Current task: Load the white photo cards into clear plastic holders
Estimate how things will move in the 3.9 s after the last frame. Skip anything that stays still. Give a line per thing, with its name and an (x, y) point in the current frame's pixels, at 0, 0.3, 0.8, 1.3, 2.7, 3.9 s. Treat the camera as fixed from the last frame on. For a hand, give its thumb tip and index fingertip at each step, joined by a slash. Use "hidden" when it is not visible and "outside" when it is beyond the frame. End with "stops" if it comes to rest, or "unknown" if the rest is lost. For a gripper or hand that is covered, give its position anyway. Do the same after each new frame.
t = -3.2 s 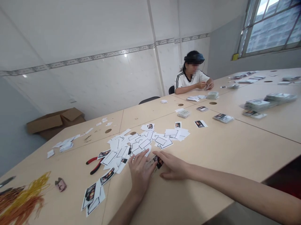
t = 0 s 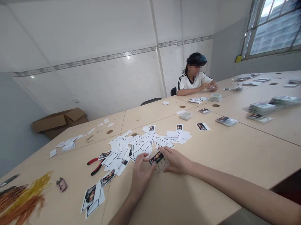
clear plastic holder with photo label: (159, 162) (159, 163) (161, 163) (161, 164) (160, 174) (233, 112)
left hand: (154, 164)/(150, 162) (155, 163)/(151, 165) (159, 167)/(153, 155) (161, 172)/(157, 157) (153, 161)/(153, 168) (144, 157)/(148, 157)
right hand: (165, 173)/(157, 148) (159, 180)/(159, 148) (169, 175)/(157, 152) (169, 175)/(158, 154) (167, 187)/(155, 162) (225, 114)/(237, 107)

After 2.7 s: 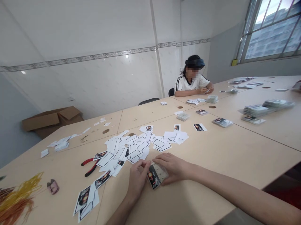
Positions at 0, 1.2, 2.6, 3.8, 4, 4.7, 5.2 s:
clear plastic holder with photo label: (157, 175) (229, 114) hidden hidden hidden hidden hidden
stack of labelled plastic holders: (222, 122) (222, 122) (151, 153) (149, 173) (149, 174) (230, 124) (226, 124)
left hand: (150, 162)/(150, 169) (141, 158)/(145, 157) (153, 172)/(136, 151) (158, 179)/(151, 159) (159, 180)/(151, 158) (158, 176)/(150, 154) (159, 179)/(153, 157)
right hand: (164, 188)/(153, 162) (221, 115)/(233, 108) (158, 154)/(159, 147) (152, 194)/(145, 164) (152, 192)/(145, 166) (227, 128)/(233, 124) (204, 119)/(209, 113)

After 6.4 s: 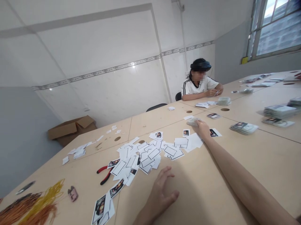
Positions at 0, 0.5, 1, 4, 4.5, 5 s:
clear plastic holder: (192, 122) (195, 122) (175, 133) (182, 194) stops
dark photo label: (213, 133) (213, 133) (213, 133) (211, 131) (211, 128) (192, 126)
white backing card: (215, 133) (215, 133) (215, 133) (212, 130) (212, 128) (195, 126)
left hand: (178, 194)/(175, 178) (176, 192)/(174, 178) (171, 184)/(166, 166) unknown
right hand: (198, 126)/(194, 123) (202, 119)/(200, 117) (183, 133)/(182, 132) (210, 134)/(214, 130) (212, 135)/(215, 134) (193, 133)/(193, 132)

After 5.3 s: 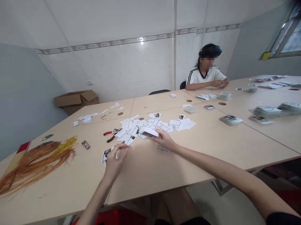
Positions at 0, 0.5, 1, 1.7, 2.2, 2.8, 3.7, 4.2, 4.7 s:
left hand: (127, 148)/(127, 147) (148, 141)/(147, 141) (152, 139)/(150, 137) (151, 141)/(152, 141) stops

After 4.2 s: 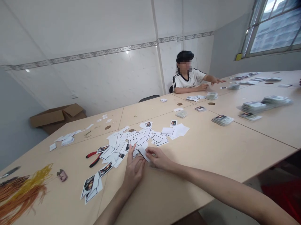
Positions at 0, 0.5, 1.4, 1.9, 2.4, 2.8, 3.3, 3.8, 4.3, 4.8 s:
dark photo label: (141, 154) (141, 155) (141, 156) (141, 155) (141, 154) (142, 154) (141, 153) (140, 153) (148, 157) (148, 158)
white backing card: (144, 153) (143, 154) (144, 154) (144, 153) (144, 153) (145, 153) (145, 151) (147, 153) (149, 150) (150, 149)
right hand: (147, 154)/(148, 159) (147, 155)/(148, 159) (147, 156)/(148, 160) (146, 154)/(149, 159) (147, 155)/(150, 158) (148, 155)/(151, 158) (150, 151)/(147, 153) (152, 146)/(148, 146) (154, 142)/(150, 142) (155, 140)/(151, 140)

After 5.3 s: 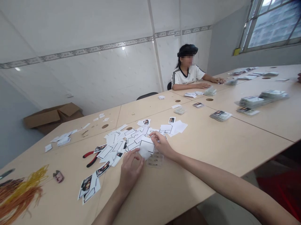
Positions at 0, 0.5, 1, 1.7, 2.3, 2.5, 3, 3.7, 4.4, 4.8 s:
dark photo label: (144, 154) (145, 154) (146, 157) (145, 155) (136, 149) (138, 150) (140, 152) (144, 146) (152, 133) (147, 143)
white backing card: (147, 146) (147, 146) (147, 147) (152, 138) (158, 130) (158, 131) (157, 134) stops
left hand: (142, 159)/(140, 162) (140, 159)/(141, 159) (139, 159)/(142, 156) (140, 159)/(142, 157) (136, 154)/(134, 150) (139, 155)/(137, 150) (141, 156)/(140, 152) (146, 160)/(143, 148) (149, 164)/(145, 150) (153, 171)/(149, 151)
right hand: (154, 138)/(150, 137) (154, 138)/(150, 138) (153, 140)/(150, 139) (158, 133)/(155, 133) (165, 127)/(164, 124) unknown

